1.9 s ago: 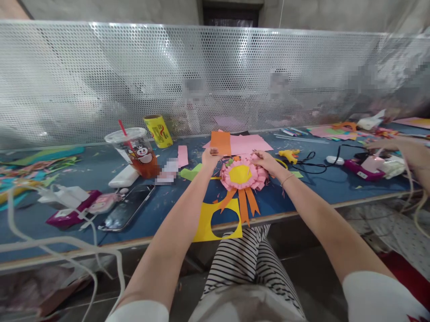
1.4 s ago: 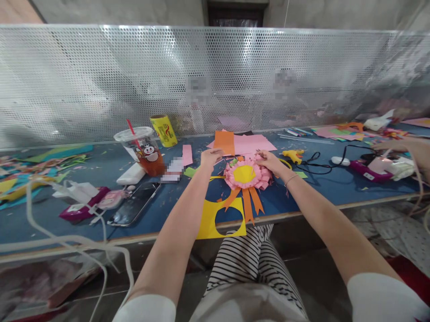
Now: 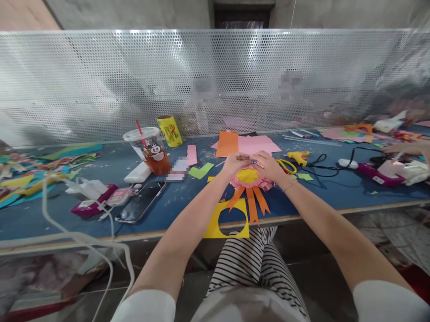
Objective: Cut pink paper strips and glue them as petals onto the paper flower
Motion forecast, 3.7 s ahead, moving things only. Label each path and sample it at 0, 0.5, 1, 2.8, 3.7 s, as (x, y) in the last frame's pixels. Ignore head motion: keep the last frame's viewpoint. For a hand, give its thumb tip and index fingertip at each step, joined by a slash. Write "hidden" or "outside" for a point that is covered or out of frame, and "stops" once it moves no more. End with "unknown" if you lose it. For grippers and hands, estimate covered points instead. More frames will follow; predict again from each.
pink paper strip: (192, 155) (192, 155) (192, 155) (229, 161) (258, 144)
orange-handled scissors: hidden hidden (277, 165) (270, 165) (269, 154)
left hand: (253, 162)/(250, 157) (253, 165)/(250, 158) (228, 156)/(226, 152) (224, 164)/(223, 165) (256, 163)/(254, 160)
right hand: (253, 165)/(248, 161) (253, 165)/(250, 166) (270, 151)/(267, 151) (273, 166)/(281, 161) (262, 153)/(265, 145)

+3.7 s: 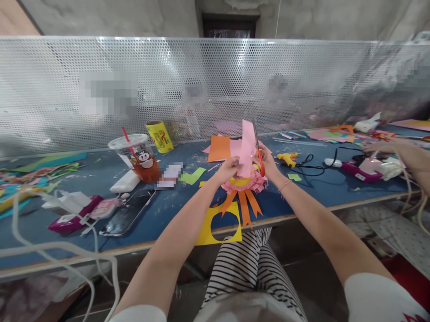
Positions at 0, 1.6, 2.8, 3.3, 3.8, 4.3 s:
pink paper strip: (247, 148) (240, 156) (241, 156) (236, 161) (238, 162) (241, 163)
orange-handled scissors: (259, 157) hidden (254, 160) (252, 164) stops
left hand: (247, 167)/(245, 163) (239, 155)/(235, 160) (240, 156)/(235, 159) (233, 151)/(232, 152) stops

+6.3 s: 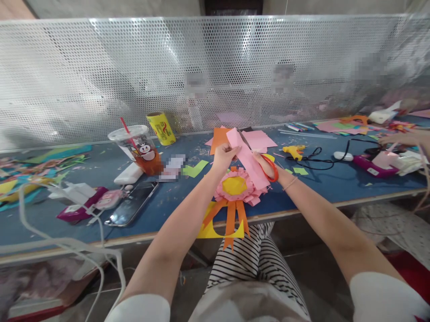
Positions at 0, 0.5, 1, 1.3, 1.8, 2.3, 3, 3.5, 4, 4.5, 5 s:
pink paper strip: (247, 158) (246, 158) (249, 160) (242, 153) (237, 151) (239, 146) (239, 148) (226, 140) stops
orange-handled scissors: (257, 157) (257, 156) (258, 154) (268, 146) (259, 152) (268, 144) (270, 144) (265, 149) (262, 155) stops
left hand: (243, 147)/(238, 151) (243, 146)/(237, 151) (245, 149)/(241, 151) (234, 143)/(230, 147) (230, 141)/(228, 145) (232, 144)/(230, 145) (233, 146)/(232, 148) (218, 141)/(215, 142) stops
right hand: (252, 153)/(247, 162) (251, 154)/(252, 163) (255, 150)/(251, 160) (267, 139)/(259, 146) (252, 163)/(252, 157) (258, 152)/(260, 147) (261, 151)/(262, 144) (258, 155)/(262, 150) (255, 161)/(258, 153) (254, 163)/(257, 155) (254, 163)/(257, 157)

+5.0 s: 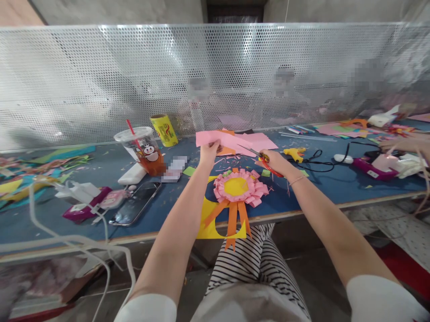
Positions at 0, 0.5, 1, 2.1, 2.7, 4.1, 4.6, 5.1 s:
left hand: (221, 140)/(219, 142) (221, 140)/(218, 141) (221, 140)/(219, 142) (221, 140)/(220, 143) (223, 141)/(221, 143) (229, 144)/(227, 147) stops
right hand: (256, 164)/(258, 158) (255, 164)/(257, 158) (256, 165)/(257, 159) (256, 166)/(260, 163) stops

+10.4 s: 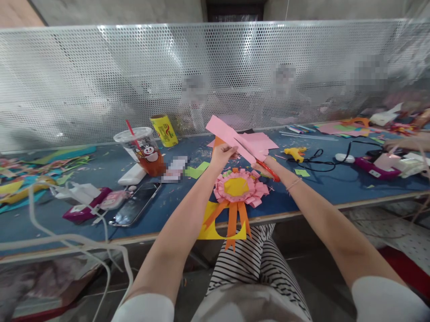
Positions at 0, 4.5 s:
pink paper strip: (234, 140) (244, 152)

